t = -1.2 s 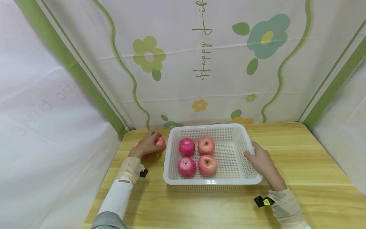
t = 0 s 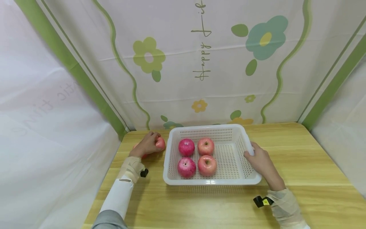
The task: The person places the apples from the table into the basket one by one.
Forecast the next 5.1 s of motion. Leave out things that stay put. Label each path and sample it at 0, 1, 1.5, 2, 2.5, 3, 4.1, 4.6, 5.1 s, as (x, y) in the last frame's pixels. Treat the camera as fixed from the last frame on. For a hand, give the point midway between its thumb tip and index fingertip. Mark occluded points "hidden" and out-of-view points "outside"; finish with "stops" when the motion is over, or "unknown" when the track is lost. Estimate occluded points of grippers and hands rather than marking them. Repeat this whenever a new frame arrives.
pinkish-red apple: (159, 144) (159, 144) (158, 142) (156, 139) (157, 136) (157, 134) (160, 132) (162, 131) (165, 131)
left hand: (161, 144) (160, 143) (159, 142) (157, 139) (158, 136) (159, 134) (162, 132) (164, 131) (166, 131)

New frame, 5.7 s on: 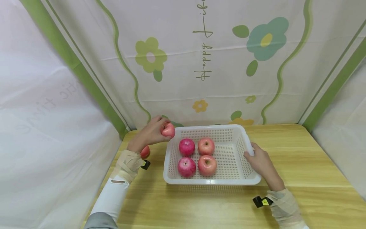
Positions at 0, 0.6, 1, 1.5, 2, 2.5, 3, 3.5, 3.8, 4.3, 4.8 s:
pinkish-red apple: (168, 131) (171, 131) (172, 132) (175, 131) (177, 132) (181, 132) (185, 131) (189, 130) (191, 128) (196, 129) (202, 129)
left hand: (170, 131) (173, 131) (174, 131) (177, 132) (179, 133) (183, 132) (187, 131) (191, 130) (193, 129) (198, 129) (204, 130)

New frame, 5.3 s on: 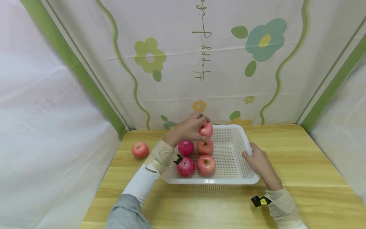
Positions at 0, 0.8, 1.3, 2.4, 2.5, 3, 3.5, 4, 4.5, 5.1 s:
pinkish-red apple: (206, 130) (218, 131) (225, 131) (230, 138) (230, 138) (230, 142) (231, 144) (230, 145) stops
left hand: (208, 131) (221, 131) (228, 131) (233, 137) (233, 137) (234, 142) (234, 144) (233, 146) (233, 147) (232, 149)

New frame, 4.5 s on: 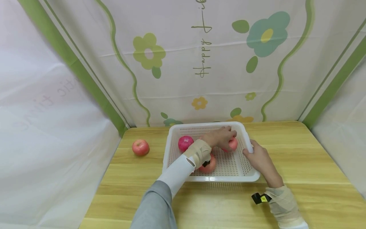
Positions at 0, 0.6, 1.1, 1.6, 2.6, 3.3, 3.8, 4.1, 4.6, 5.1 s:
left hand: (234, 145) (232, 146) (233, 145) (233, 145) (226, 141) (212, 138) (202, 136) (198, 135) (187, 133) (175, 129)

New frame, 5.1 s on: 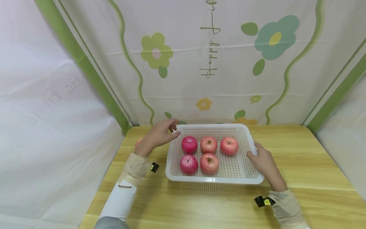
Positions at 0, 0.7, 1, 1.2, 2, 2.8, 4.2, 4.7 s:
left hand: (180, 129) (164, 129) (158, 131) (155, 132) (147, 137) (146, 143) stops

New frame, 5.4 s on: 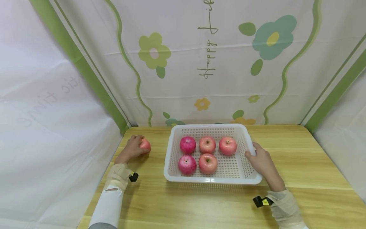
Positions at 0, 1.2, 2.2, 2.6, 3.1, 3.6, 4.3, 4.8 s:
pinkish-red apple: (144, 146) (142, 145) (140, 142) (140, 142) (140, 141) (140, 140) (142, 138) (145, 137)
left hand: (145, 144) (142, 143) (140, 141) (141, 140) (141, 139) (141, 138) (143, 137) (146, 136)

